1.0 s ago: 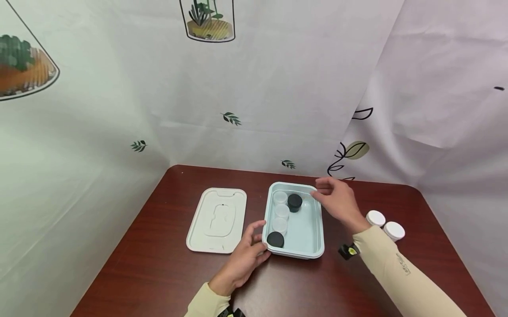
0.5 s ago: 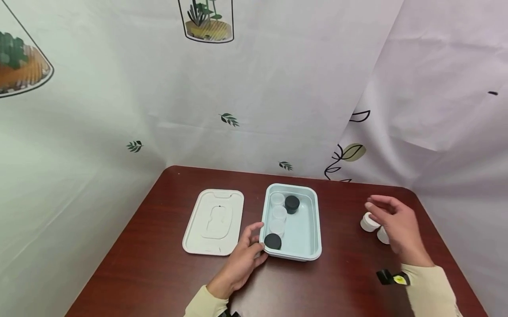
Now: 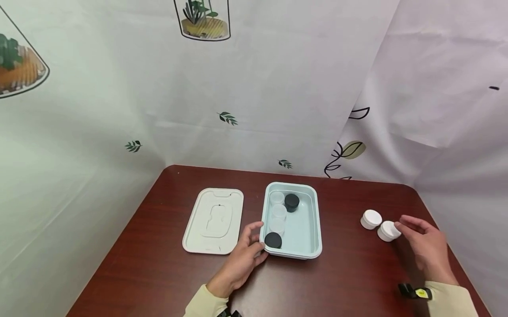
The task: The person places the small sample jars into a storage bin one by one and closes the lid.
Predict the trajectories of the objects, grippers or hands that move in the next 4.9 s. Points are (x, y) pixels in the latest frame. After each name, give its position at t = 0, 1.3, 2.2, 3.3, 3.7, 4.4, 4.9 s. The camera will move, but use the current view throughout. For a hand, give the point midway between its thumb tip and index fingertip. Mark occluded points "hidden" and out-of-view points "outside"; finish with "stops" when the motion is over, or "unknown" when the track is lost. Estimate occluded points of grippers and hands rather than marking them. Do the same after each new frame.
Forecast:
small white jar: (389, 231) (394, 222) (335, 200) (294, 212) (292, 213) stops
right hand: (396, 222) (398, 222) (336, 197) (292, 213) stops

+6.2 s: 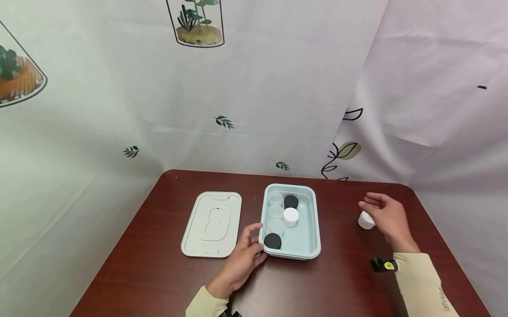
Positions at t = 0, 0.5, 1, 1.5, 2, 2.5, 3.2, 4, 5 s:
small white jar: (367, 220) (368, 219) (367, 219) (365, 216) (355, 204) (325, 207) (294, 225) (290, 232) (290, 233)
right hand: (362, 200) (369, 215) (369, 220) (365, 214) (354, 202) (323, 207) (292, 228) (289, 236) (287, 240)

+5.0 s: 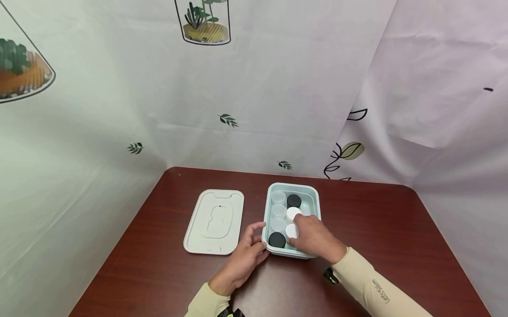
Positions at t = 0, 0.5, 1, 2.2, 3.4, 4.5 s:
white storage bin lid: (215, 222) (215, 222) (215, 222) (215, 222) (205, 216) (302, 183)
left hand: (263, 237) (261, 237) (245, 235) (176, 234) (168, 233) (260, 194)
right hand: (290, 238) (292, 229) (281, 229) (232, 247) (224, 240) (335, 192)

